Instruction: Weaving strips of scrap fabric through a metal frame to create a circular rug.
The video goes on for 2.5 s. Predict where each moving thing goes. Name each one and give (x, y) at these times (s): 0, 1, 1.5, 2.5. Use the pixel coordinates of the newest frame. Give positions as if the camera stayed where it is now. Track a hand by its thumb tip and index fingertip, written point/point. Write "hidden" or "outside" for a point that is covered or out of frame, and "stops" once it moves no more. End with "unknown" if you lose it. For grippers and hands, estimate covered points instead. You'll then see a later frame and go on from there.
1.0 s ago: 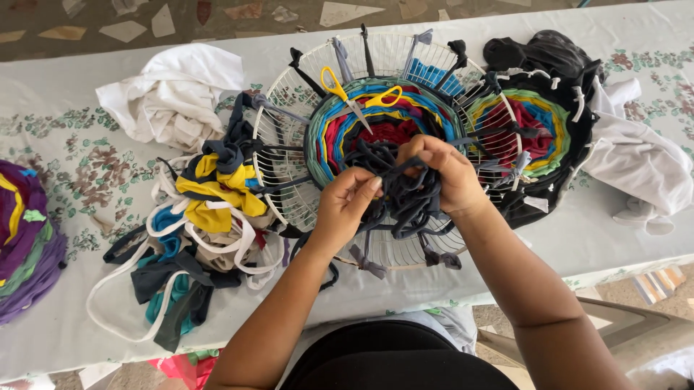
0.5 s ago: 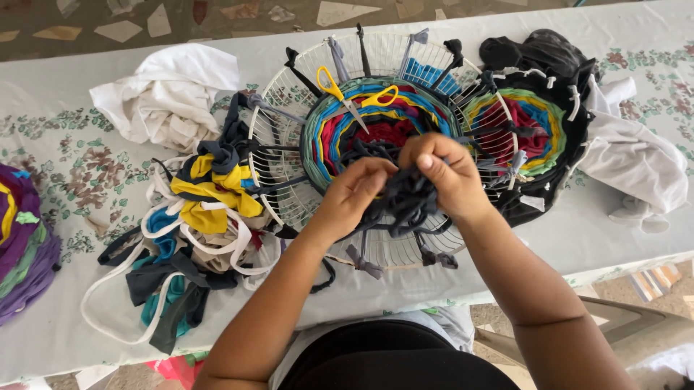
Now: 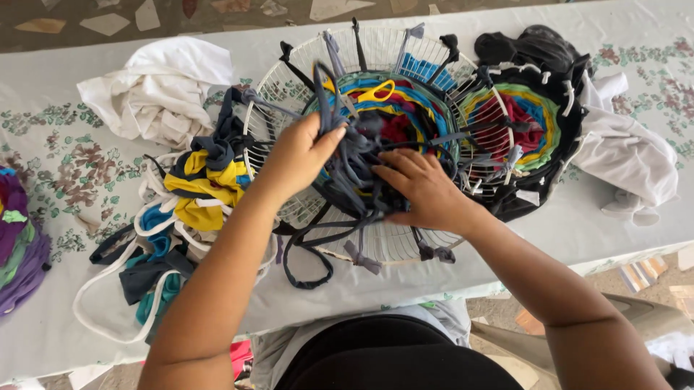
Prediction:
bundle of dark gray fabric strip: (352, 163) (351, 133) (415, 111) (394, 157)
left hand: (340, 131)/(338, 120) (327, 112)/(335, 98) (432, 147)/(422, 109) (406, 180)/(402, 145)
right hand: (387, 234)/(372, 175) (392, 190)/(378, 143) (425, 103)/(422, 87) (404, 134)/(399, 122)

